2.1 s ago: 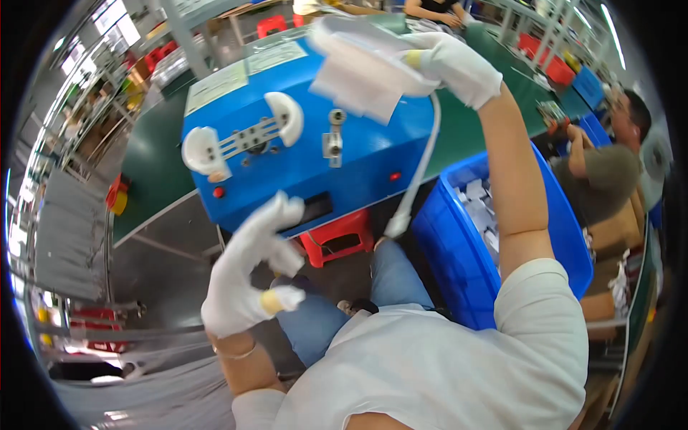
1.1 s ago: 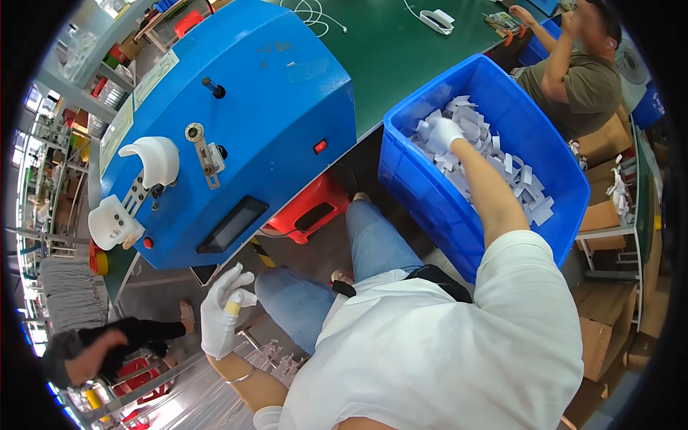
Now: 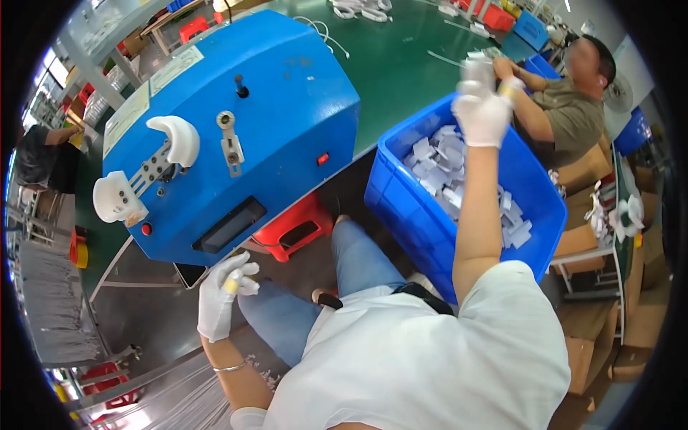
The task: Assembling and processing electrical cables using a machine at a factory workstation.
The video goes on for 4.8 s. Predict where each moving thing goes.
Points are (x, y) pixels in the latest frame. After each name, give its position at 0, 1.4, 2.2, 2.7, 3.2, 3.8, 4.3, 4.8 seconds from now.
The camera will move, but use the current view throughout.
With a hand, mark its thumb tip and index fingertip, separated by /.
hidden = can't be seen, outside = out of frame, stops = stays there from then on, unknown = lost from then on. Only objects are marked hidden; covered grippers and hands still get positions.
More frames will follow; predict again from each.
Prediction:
white paper cable sleeve: hidden (394, 132) (148, 159) (138, 166) (142, 164) (143, 164) (144, 176) (144, 176)
left hand: (240, 270)/(243, 258) (339, 238)/(331, 216) (100, 177)/(98, 163) (92, 172)/(114, 166) (87, 196)/(105, 175) (164, 204)/(177, 190) (354, 265)/(353, 256) (313, 285)/(315, 281)
right hand: (532, 86)/(497, 63) (406, 131)/(397, 125) (202, 106)/(194, 87) (175, 115)/(169, 102) (168, 110)/(163, 106) (130, 127)/(136, 128) (370, 99)/(375, 99) (328, 95)/(325, 71)

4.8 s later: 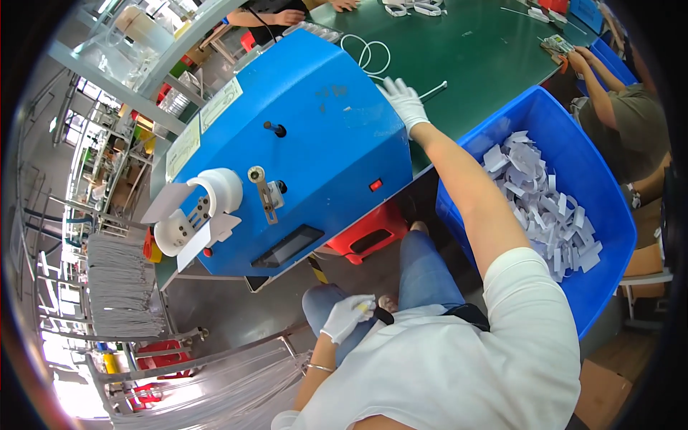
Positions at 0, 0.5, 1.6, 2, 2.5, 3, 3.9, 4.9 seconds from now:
white cable: (371, 59) (401, 63) (393, 285) (322, 296) (273, 321) (257, 331) (277, 332) (388, 301)
left hand: (367, 303)/(371, 298) (338, 317)/(344, 313) (383, 282)/(388, 270) (306, 313)/(306, 295) (268, 326)/(265, 318) (283, 346)/(284, 335) (213, 329)/(237, 298) (389, 331)/(381, 265)
right hand: (384, 111)/(376, 86) (417, 85)/(414, 89) (367, 324)/(356, 298) (438, 232)/(427, 247) (385, 260)/(379, 264) (393, 249)/(377, 251) (426, 259)/(415, 266) (478, 240)/(501, 270)

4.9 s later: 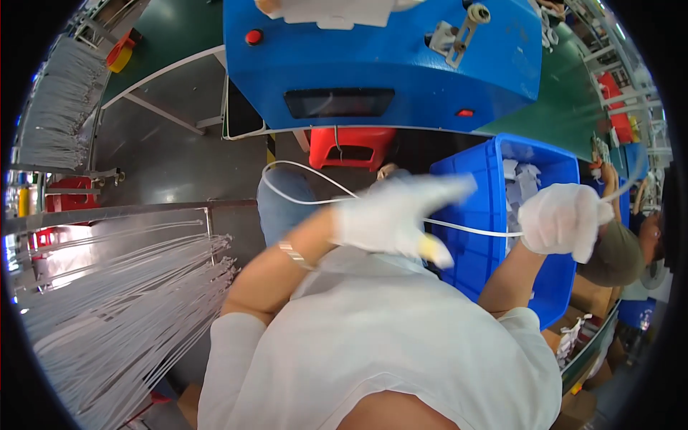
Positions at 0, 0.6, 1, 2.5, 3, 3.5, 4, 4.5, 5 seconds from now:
white cable: (457, 227) (372, 228) (420, 271) (432, 237) (454, 180) (469, 217) (549, 191) (496, 47) (475, 31)
left hand: (445, 260)/(467, 187) (144, 208)/(146, 205) (222, 198)/(201, 200) outside/(250, 2) (231, 30)/(198, 13) (183, 221)/(185, 199) (345, 231)/(360, 220) (374, 222)/(379, 205) (375, 232)/(382, 227)
right hand: (614, 228)/(583, 256) (654, 216)/(649, 208) (643, 119)/(630, 113) (579, 110)/(572, 114) (569, 40)/(562, 39) (588, 69)/(581, 71) (573, 91)/(568, 96) (523, 68)/(518, 86) (533, 92)/(522, 120)

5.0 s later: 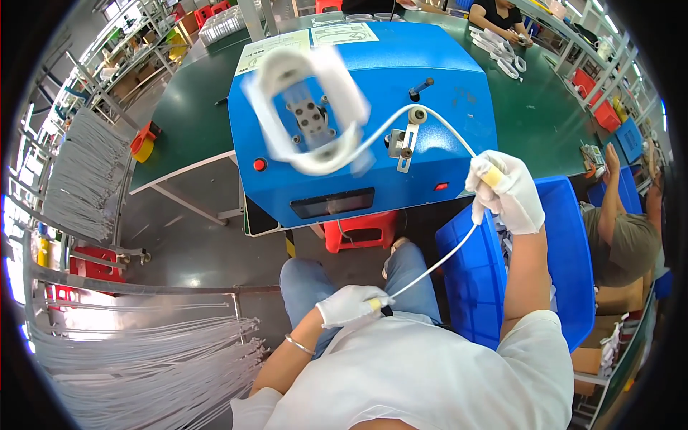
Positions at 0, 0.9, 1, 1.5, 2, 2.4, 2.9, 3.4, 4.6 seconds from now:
white paper cable sleeve: (306, 110) (306, 110) (306, 110) (297, 103) (316, 114) (324, 101) (324, 103) (327, 103) (355, 124)
white cable: (430, 113) (370, 98) (362, 86) (268, 115) (350, 96) (357, 88) (355, 89) (355, 90) (308, 126)
left hand: (383, 303)/(389, 298) (283, 36)/(301, 29) (316, 37)/(336, 33) (236, 92)/(245, 86) (275, 90)/(276, 78) (282, 90)/(281, 74) (279, 86)/(280, 62) (280, 84)/(280, 73) (315, 206)/(307, 119)
right hand: (480, 157)/(477, 183) (400, 9)/(396, 2) (352, 10)/(344, 6) (336, 80)/(323, 74) (333, 75)/(329, 67) (313, 45)/(313, 46) (315, 66)/(309, 63) (300, 73)/(311, 72) (341, 93)/(324, 90)

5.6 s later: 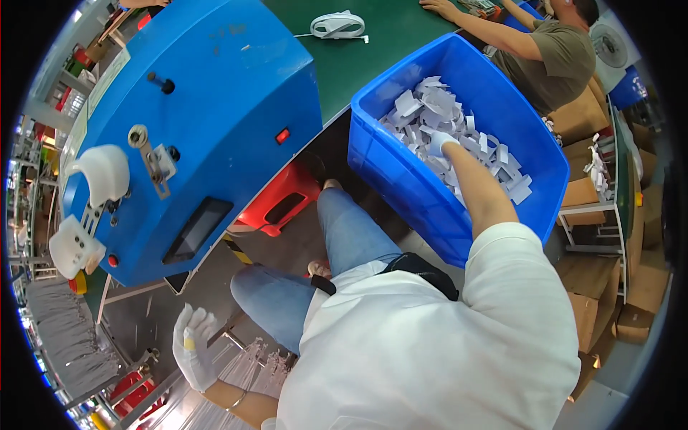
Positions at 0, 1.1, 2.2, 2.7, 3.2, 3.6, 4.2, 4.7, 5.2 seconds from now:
white paper cable sleeve: hidden (379, 186) (62, 237) (73, 231) stops
white cable: hidden hidden hidden hidden hidden outside (227, 389) (186, 309) (236, 290)
left hand: (186, 329)/(186, 308) (261, 156)/(266, 123) (60, 270)/(64, 250) (129, 229)/(138, 211) (148, 296)/(140, 288) outside (251, 320)/(264, 311) outside (132, 294)/(167, 269)
right hand: (429, 147)/(426, 137) (378, 83)/(374, 109) (90, 144)/(94, 135) (68, 161)/(67, 161) (142, 60)/(127, 49) (207, 177)/(211, 181) (184, 401)/(175, 384) (304, 119)/(263, 152) (253, 214)/(247, 202)

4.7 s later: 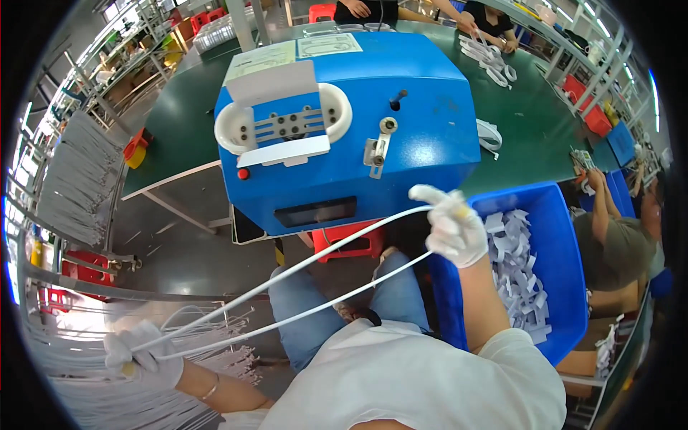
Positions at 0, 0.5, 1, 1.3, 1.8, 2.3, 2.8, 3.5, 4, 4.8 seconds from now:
white cable: (317, 258) (380, 269) (361, 266) (359, 237) (403, 264) (451, 268) (472, 248) (418, 149) (363, 113) (239, 116)
left hand: (112, 361)/(128, 364) (312, 213)/(346, 220) (216, 153)/(224, 153) (236, 149)/(235, 152) (230, 196)/(223, 175) (304, 279)/(313, 254) (378, 308)/(383, 282) (365, 330)/(374, 300) (308, 346)/(308, 315) (228, 90)/(243, 80)
right hand: (455, 193)/(418, 196) (424, 230)/(411, 220) (477, 158)/(472, 165) (488, 156)/(486, 163) (484, 91)/(479, 94) (515, 120)/(513, 128) (496, 145)/(495, 152) (435, 169)/(434, 203) (436, 145)/(434, 168) (298, 36)/(286, 20)

